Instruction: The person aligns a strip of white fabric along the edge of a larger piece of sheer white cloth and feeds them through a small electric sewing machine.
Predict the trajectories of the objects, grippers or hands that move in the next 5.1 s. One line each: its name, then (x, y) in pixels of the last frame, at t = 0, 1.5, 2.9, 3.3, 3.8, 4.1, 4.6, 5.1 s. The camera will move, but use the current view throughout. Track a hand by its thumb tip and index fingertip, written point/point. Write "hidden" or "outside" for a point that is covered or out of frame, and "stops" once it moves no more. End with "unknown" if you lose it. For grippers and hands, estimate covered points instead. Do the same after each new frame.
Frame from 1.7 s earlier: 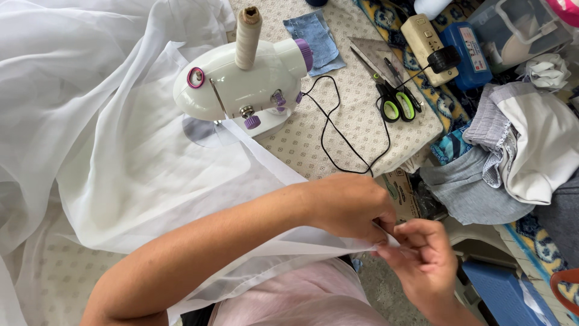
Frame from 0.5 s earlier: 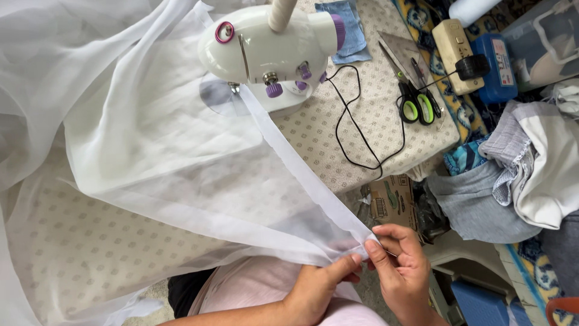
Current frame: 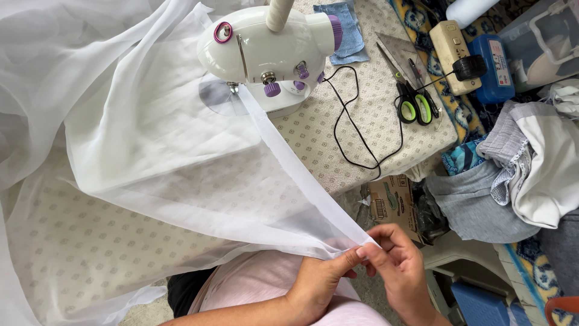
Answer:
sheer white cloth: (149, 136) (110, 148) (81, 163) (79, 165) (81, 165) (81, 162) (55, 166) (36, 160)
left hand: (362, 250)/(363, 249) (340, 274)/(343, 267) (276, 178)/(278, 177) (272, 175)/(276, 178) (269, 170)/(256, 170) (123, 140)/(90, 114) (66, 211)/(65, 206) outside
right hand: (370, 246)/(367, 238) (334, 255)/(337, 262) (324, 273)/(335, 276) (322, 274)/(334, 277) (320, 273)/(325, 277) (317, 275)/(319, 275) (311, 276)/(320, 280) (294, 279)/(299, 281)

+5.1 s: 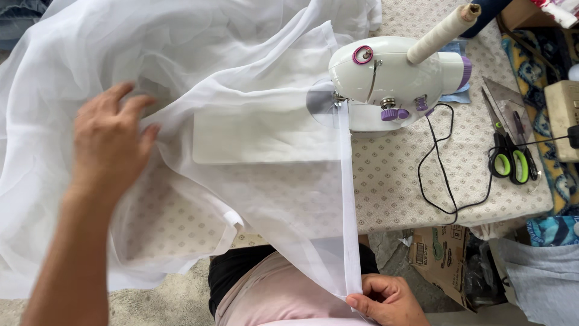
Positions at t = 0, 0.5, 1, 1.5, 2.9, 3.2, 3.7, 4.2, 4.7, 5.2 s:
left hand: (154, 127)/(148, 103) (346, 169)/(341, 145) (351, 138)/(343, 86) (349, 138)/(342, 84) (346, 126)/(343, 72) (346, 126)/(340, 90) (340, 135)/(337, 83) (338, 130)/(337, 78) (341, 120)/(337, 88) (340, 123)/(336, 79)
right hand: (351, 296)/(353, 300) (348, 297)/(349, 298) (348, 292)/(352, 296) (348, 294)/(352, 297) (350, 287)/(348, 286) (348, 283)/(348, 285) (344, 277)/(343, 279) (345, 273)/(345, 277) (346, 267)/(346, 270) (347, 261)/(344, 262)

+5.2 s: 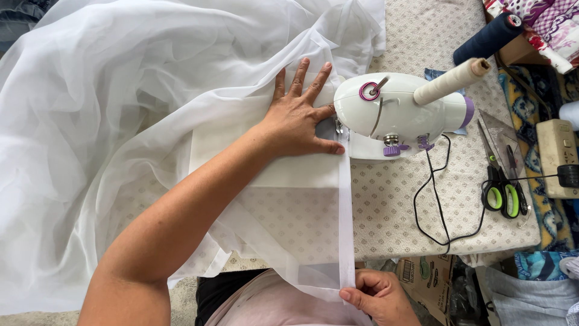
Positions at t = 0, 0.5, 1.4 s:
left hand: (344, 153)/(341, 106) (341, 151)/(342, 103) (330, 140)/(324, 100)

